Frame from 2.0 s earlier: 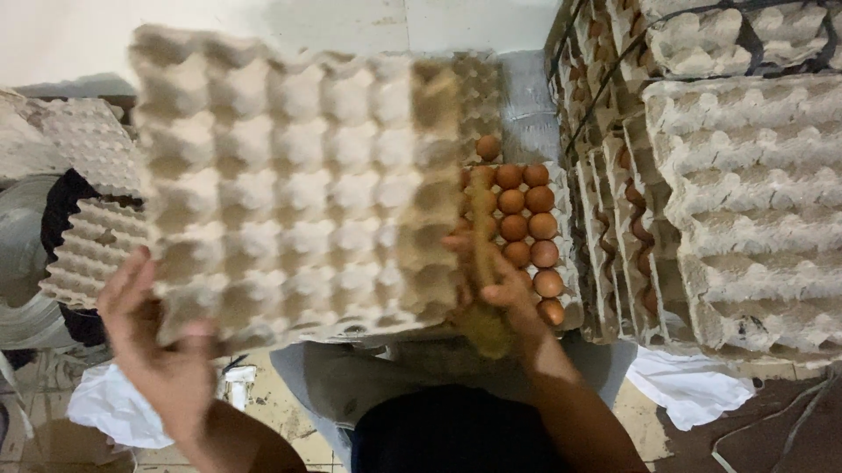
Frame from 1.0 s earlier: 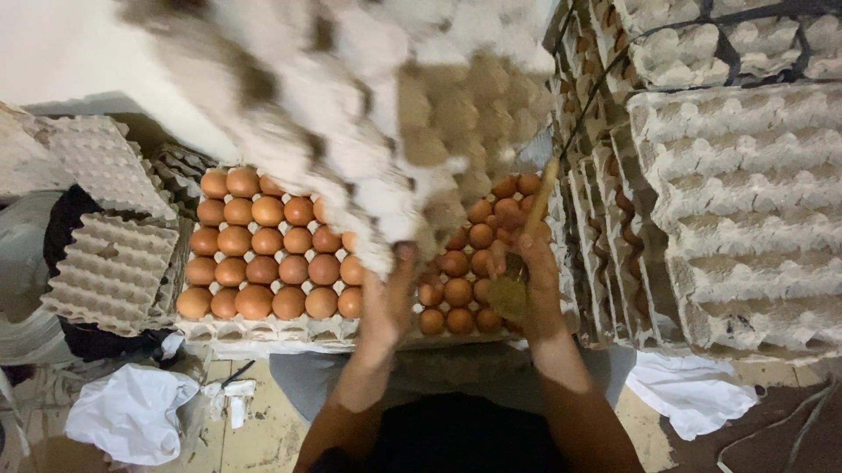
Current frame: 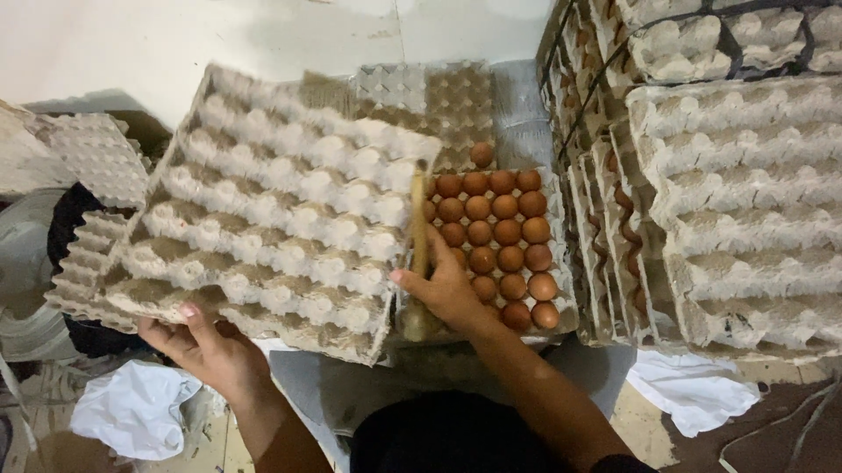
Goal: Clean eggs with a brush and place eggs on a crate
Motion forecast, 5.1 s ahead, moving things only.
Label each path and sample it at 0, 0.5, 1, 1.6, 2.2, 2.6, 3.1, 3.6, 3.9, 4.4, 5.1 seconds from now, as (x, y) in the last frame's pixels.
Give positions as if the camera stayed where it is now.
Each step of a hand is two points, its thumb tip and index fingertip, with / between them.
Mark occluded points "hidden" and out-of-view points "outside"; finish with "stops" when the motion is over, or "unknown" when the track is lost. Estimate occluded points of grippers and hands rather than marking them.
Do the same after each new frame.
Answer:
gray cardboard egg tray: (274, 217) (271, 234) (256, 240) (276, 241) stops
wooden-handled paintbrush: (420, 250) (388, 224) (384, 221) (483, 244) (552, 267) (530, 271) (524, 268) (527, 265) (530, 268) (546, 269) (533, 264)
brown egg: (427, 319) (427, 319) (427, 319) (427, 319) (441, 316) (450, 315) (460, 313) (467, 268) (456, 261) (470, 270) (457, 280)
left hand: (187, 309)/(156, 311) (202, 321)/(175, 331) (188, 323)/(122, 336) (278, 301)/(244, 274) (462, 361)/(466, 323) (439, 328)/(443, 318) (470, 316)/(450, 296) (484, 280)/(459, 260) (447, 263)/(465, 250) (484, 285)/(471, 250) (459, 293)/(471, 256)
right hand: (395, 275)/(411, 223) (365, 259)/(381, 202) (361, 251)/(374, 229) (477, 236)/(464, 228) (555, 270)/(541, 253) (529, 278)/(526, 263) (499, 281)/(519, 266) (508, 276)/(537, 246) (508, 273)/(533, 241) (507, 285)/(530, 249) (507, 286)/(531, 250)

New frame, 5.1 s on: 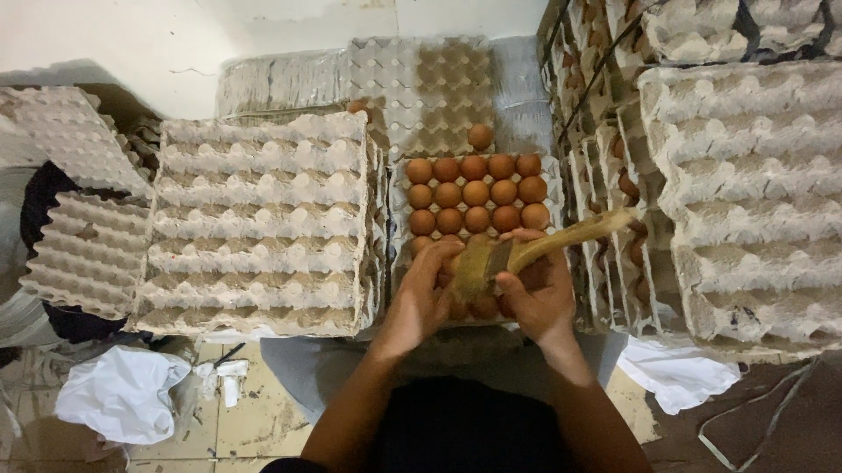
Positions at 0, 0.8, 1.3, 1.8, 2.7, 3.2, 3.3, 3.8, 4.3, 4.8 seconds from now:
wooden-handled paintbrush: (526, 251) (525, 258) (509, 273) (514, 284) (542, 247) (540, 253) (540, 262) (503, 286) (510, 274) (551, 254)
brown egg: (449, 267) (449, 265) (449, 262) (447, 263) (457, 272) (463, 274) (458, 270) (446, 267) (450, 268) (463, 278)
left hand: (451, 279)/(464, 243) (445, 263)/(463, 255) (441, 257)/(452, 243) (433, 253)/(458, 246) (464, 286)/(464, 255) (468, 289)/(465, 255) (457, 282)/(459, 250) (433, 252)/(459, 249) (434, 256)/(461, 247) (463, 295)/(462, 254)
right hand: (499, 273)/(524, 236) (498, 258)/(521, 219) (475, 288)/(506, 251) (464, 313)/(508, 267) (509, 263)/(543, 233) (497, 261)/(543, 241) (491, 273)/(531, 255) (461, 318)/(494, 282) (470, 300)/(503, 257) (516, 274)/(550, 244)

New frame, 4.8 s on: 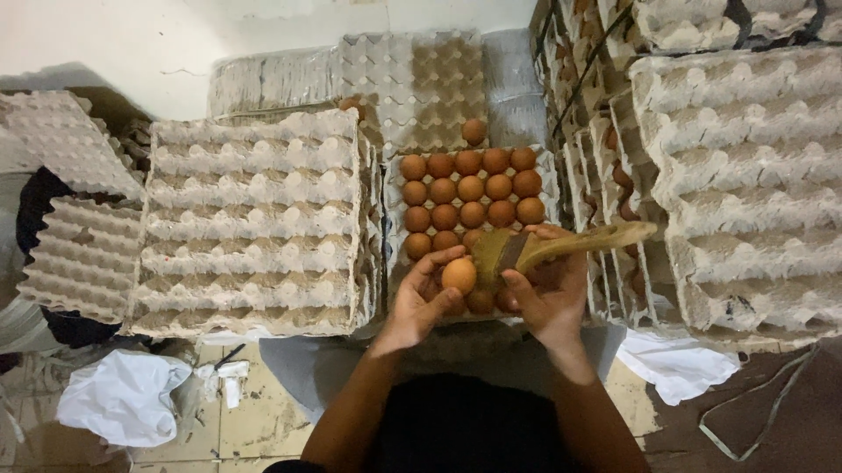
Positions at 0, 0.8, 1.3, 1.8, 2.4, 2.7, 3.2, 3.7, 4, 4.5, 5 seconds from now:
wooden-handled paintbrush: (546, 248) (541, 244) (540, 251) (538, 256) (540, 255) (542, 260) (530, 259) (519, 259) (528, 260) (553, 268) (540, 276)
brown egg: (459, 275) (464, 301) (262, 239) (267, 237) stops
brown egg: (451, 307) (451, 307) (451, 307) (451, 307) (451, 307) (453, 308) (449, 304) (448, 282) (447, 277) (461, 287) (456, 282)
left hand: (459, 291)/(458, 250) (472, 320)/(464, 272) (276, 251)/(240, 232) (279, 247)/(255, 225) (454, 334)/(452, 305) (448, 315)/(455, 297) (458, 322)/(441, 284) (460, 296)/(434, 250) (456, 294)/(439, 256) (473, 303)/(467, 273) (456, 297)/(464, 265)
right hand: (512, 270)/(545, 238) (500, 256)/(550, 228) (505, 263)/(543, 234) (506, 270)/(545, 238) (506, 273)/(538, 242) (504, 283)/(541, 247) (504, 274)/(537, 245) (498, 274)/(524, 247) (500, 276)/(531, 246) (504, 286)/(542, 253) (491, 295)/(536, 260)

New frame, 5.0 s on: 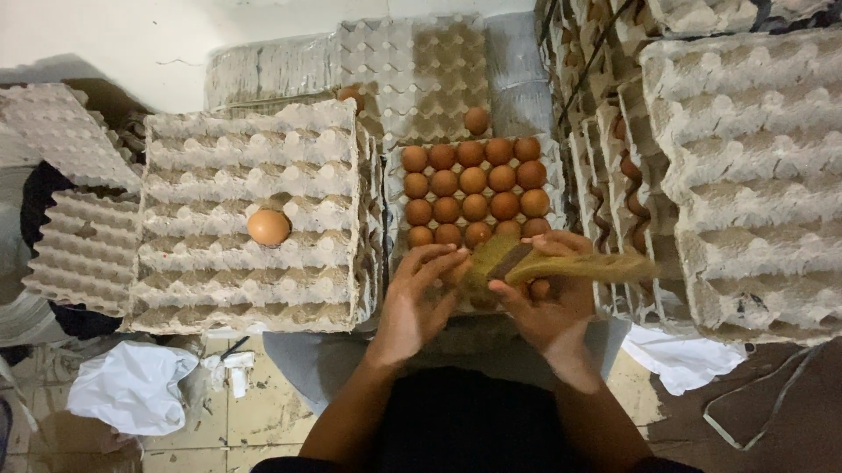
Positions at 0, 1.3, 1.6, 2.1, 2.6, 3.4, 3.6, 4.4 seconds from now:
wooden-handled paintbrush: (542, 265) (588, 249) (564, 260) (566, 257) (521, 296) (524, 290) (538, 280) (563, 265)
brown egg: (457, 272) (458, 266) (451, 264) (455, 267) (445, 261) (445, 255) (451, 256) (457, 269)
left hand: (457, 286)/(465, 254) (468, 288)/(446, 240) (462, 284)/(451, 246) (463, 288)/(451, 240) (428, 260)/(452, 241) (429, 252)/(454, 235) (436, 254)/(461, 236) (464, 287)/(457, 248)
right hand: (492, 285)/(538, 249) (535, 266)/(580, 232) (518, 286)/(553, 242) (518, 280)/(557, 241) (462, 334)/(497, 279) (469, 313)/(507, 273) (482, 302)/(525, 260) (507, 289)/(552, 246)

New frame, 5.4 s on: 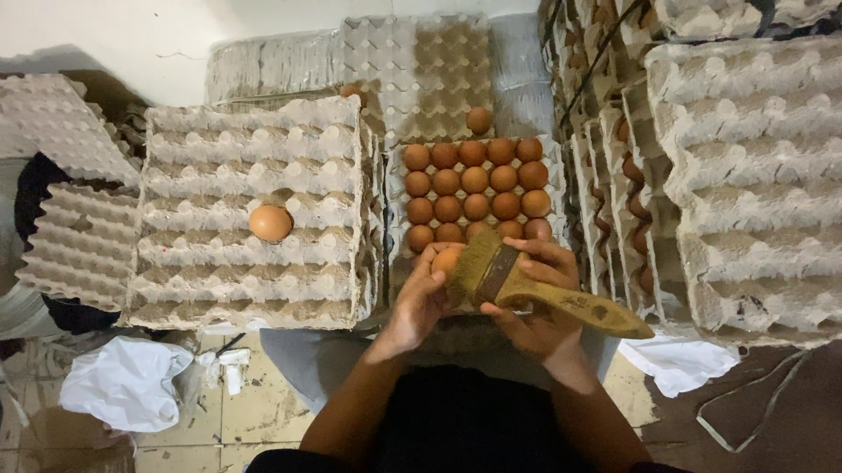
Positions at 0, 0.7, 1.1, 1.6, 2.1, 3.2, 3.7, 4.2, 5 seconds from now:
wooden-handled paintbrush: (533, 289) (566, 263) (559, 266) (555, 267) (553, 267) (573, 261) (538, 274) (535, 254) (538, 278)
brown egg: (447, 264) (434, 290) (267, 269) (264, 266) (266, 264) stops
left hand: (441, 270)/(461, 243) (436, 312)/(430, 263) (276, 279)/(236, 261) (277, 273)/(245, 251) (282, 277)/(248, 252) (458, 282)/(449, 252) (460, 280)/(453, 239) (464, 286)/(466, 253) (448, 275)/(462, 249)
right hand: (476, 305)/(523, 267) (515, 273)/(564, 245) (518, 277)/(551, 248) (504, 284)/(550, 249) (506, 283)/(551, 249) (527, 270)/(574, 246) (488, 297)/(527, 256) (495, 270)/(534, 239) (490, 290)/(530, 257)

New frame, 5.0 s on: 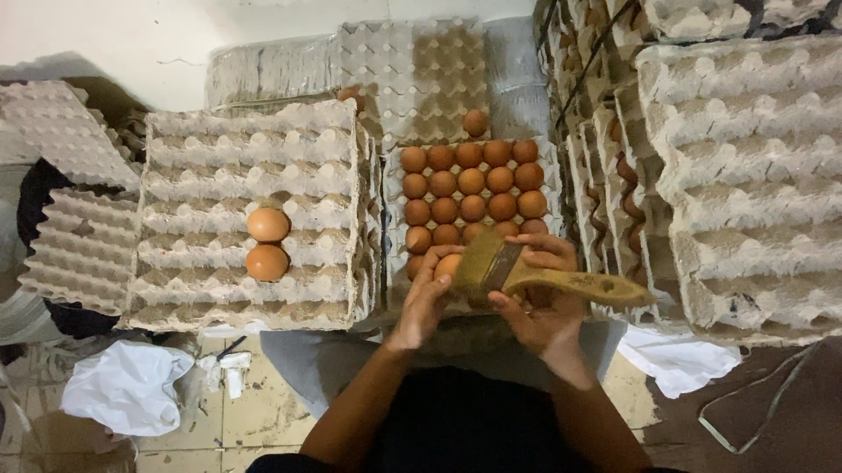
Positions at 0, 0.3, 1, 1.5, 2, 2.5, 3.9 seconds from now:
wooden-handled paintbrush: (534, 279) (509, 293) (512, 302) (526, 292) (561, 269) (586, 244) (540, 301)
brown egg: (449, 269) (442, 261) (446, 256) (447, 262) (466, 279) (454, 262) (451, 268)
left hand: (446, 276)/(460, 250) (424, 254)/(451, 242) (441, 260)/(460, 238) (431, 258)/(457, 242) (477, 298)/(466, 256) (431, 256)/(446, 243) (444, 270)/(469, 244)
right hand: (487, 291)/(526, 258) (462, 316)/(488, 274) (464, 327)/(492, 286) (477, 317)/(508, 270) (511, 299)/(544, 253) (540, 255)/(588, 234) (484, 327)/(520, 282)

